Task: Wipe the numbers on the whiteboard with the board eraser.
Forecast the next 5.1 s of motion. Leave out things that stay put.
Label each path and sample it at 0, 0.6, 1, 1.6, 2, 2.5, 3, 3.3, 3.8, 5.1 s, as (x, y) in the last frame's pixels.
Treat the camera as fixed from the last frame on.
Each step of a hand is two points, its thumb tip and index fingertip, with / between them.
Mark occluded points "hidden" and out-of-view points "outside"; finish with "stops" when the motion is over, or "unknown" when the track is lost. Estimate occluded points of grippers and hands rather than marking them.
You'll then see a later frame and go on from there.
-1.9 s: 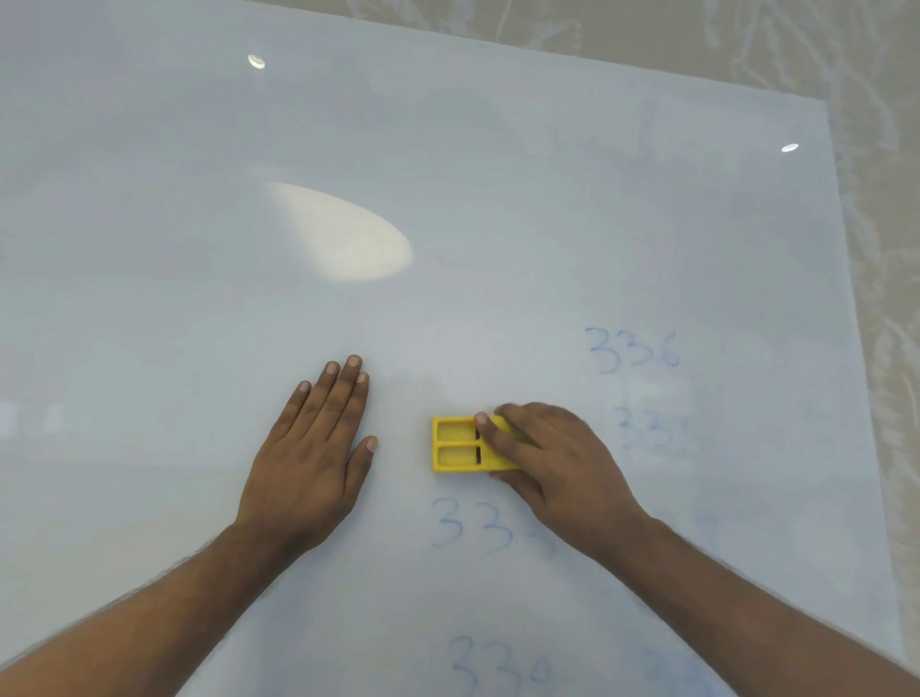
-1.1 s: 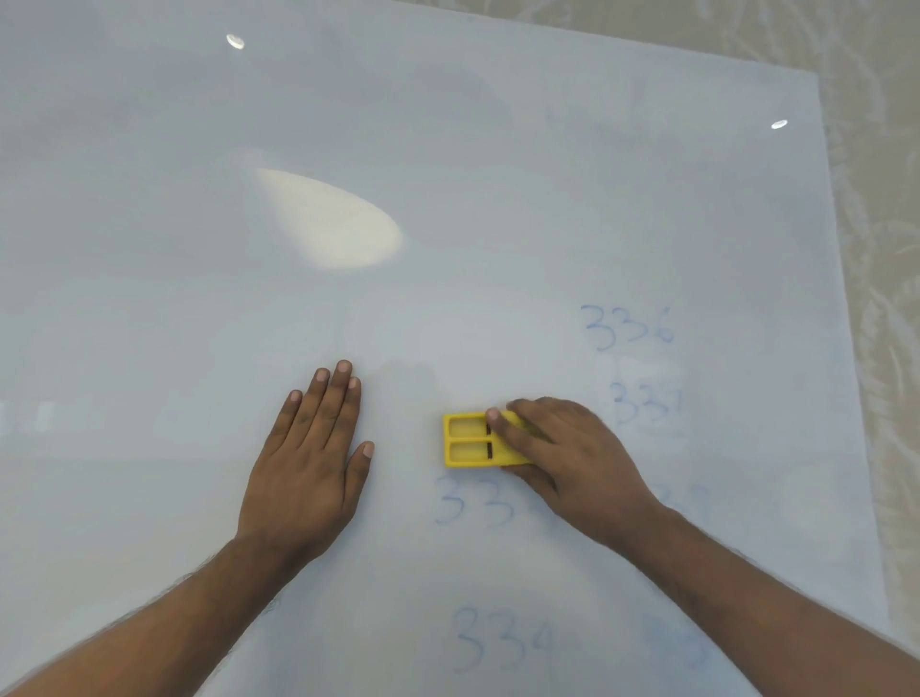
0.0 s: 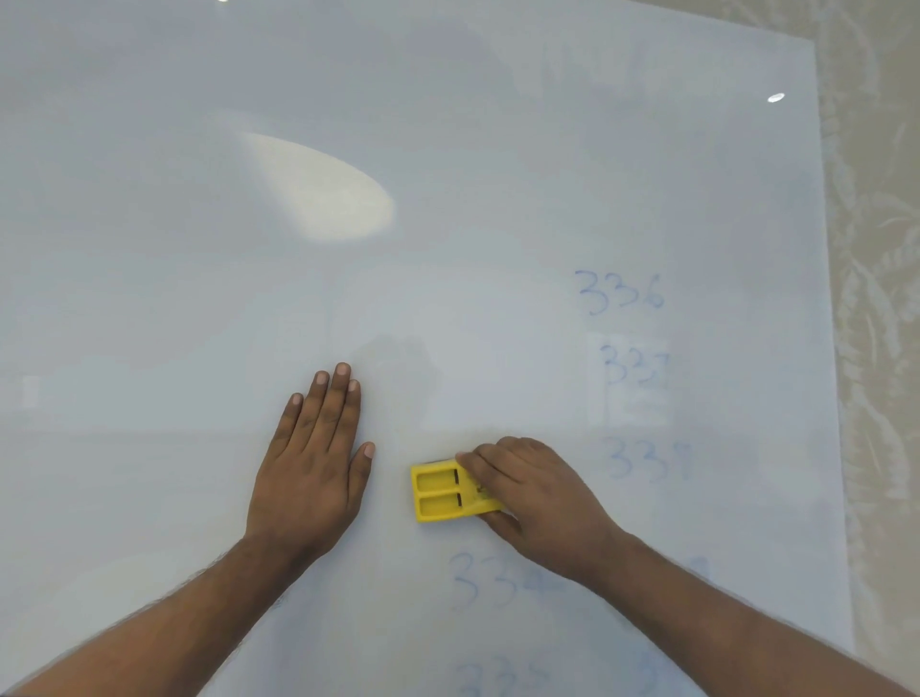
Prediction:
yellow board eraser: (464, 489) (488, 507) (491, 476) (474, 539) (514, 594) (495, 657) (472, 632) (521, 661) outside (608, 571)
left hand: (360, 440)/(343, 380) (362, 458)/(343, 401) (363, 475)/(344, 417) (370, 512)/(348, 456) (374, 540)/(357, 477) (373, 563)/(358, 500) (374, 580)/(358, 516) (375, 583)/(360, 519) (374, 585)/(358, 521) (428, 544)/(412, 475)
right hand: (482, 502)/(466, 457) (505, 525)/(490, 478) (501, 496)/(501, 448) (486, 562)/(483, 512) (538, 607)/(517, 560) (534, 659)/(503, 622) (493, 650)/(479, 597) (546, 665)/(526, 615) outside/(490, 688) (622, 585)/(606, 524)

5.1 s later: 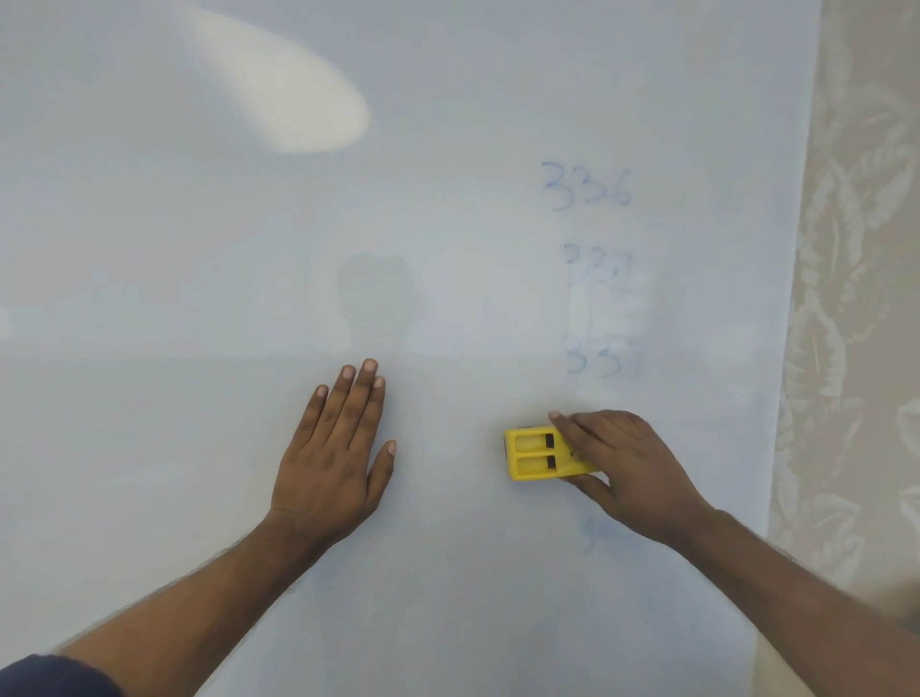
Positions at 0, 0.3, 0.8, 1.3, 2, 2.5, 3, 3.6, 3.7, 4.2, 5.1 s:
yellow board eraser: (555, 451) (581, 362) (621, 255) (596, 155) (606, 167) (629, 261) (598, 309) (598, 326) (606, 354) (591, 343) (603, 435)
left hand: (389, 430)/(372, 368) (437, 345)/(419, 282) (490, 239)/(466, 174) (489, 238)/(468, 174) (486, 247)/(463, 187) (487, 275)/(464, 217) (493, 304)/(469, 247) (496, 337)/(476, 282) (496, 343)/(476, 287) (496, 362)/(478, 306) (495, 406)/(476, 351)
right hand: (566, 462)/(556, 412) (589, 380)/(582, 332) (632, 280)/(624, 231) (609, 177)/(604, 123) (621, 190)/(612, 144) (649, 281)/(632, 243) (622, 329)/(605, 296) (618, 348)/(606, 316) (627, 368)/(611, 339) (610, 367)/(600, 337) (622, 446)/(611, 409)

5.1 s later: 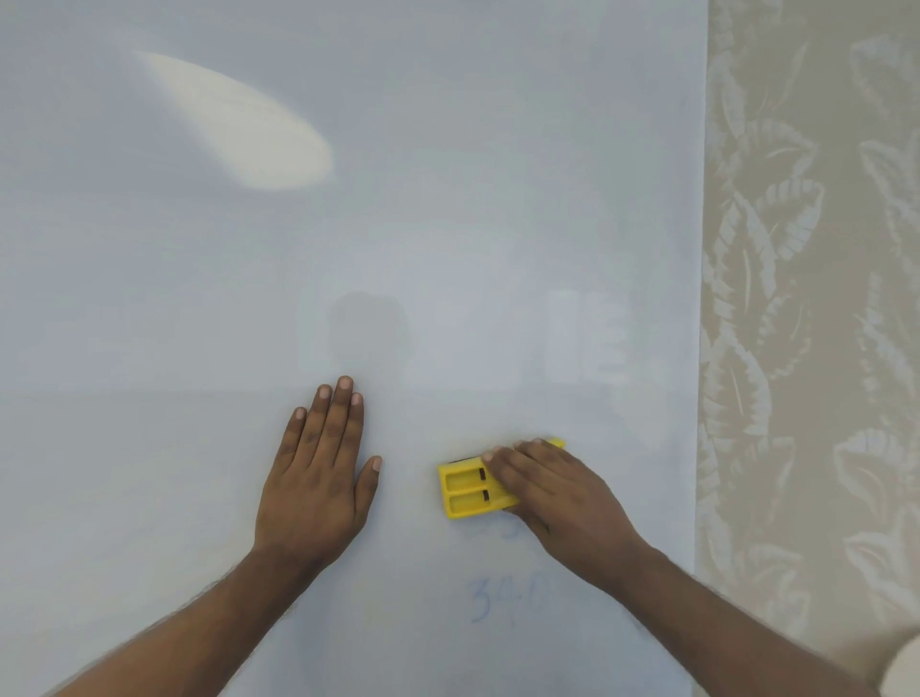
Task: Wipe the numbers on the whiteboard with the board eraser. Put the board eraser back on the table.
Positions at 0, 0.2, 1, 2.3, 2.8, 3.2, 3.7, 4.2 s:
yellow board eraser: (489, 483) (511, 429) (504, 484) (526, 544) (496, 620) (503, 691) (514, 631) outside
left hand: (368, 451)/(347, 390) (369, 456)/(346, 397) (373, 487)/(353, 426) (376, 538)/(362, 477) (375, 568)/(360, 503) (378, 618)/(366, 541) (492, 671)/(488, 602) outside/(697, 638)
right hand: (513, 494)/(494, 453) (526, 450)/(525, 401) (514, 508)/(520, 460) (534, 569)/(535, 520) (509, 637)/(505, 591) outside/(505, 659) (533, 667)/(530, 585) outside/(811, 672)

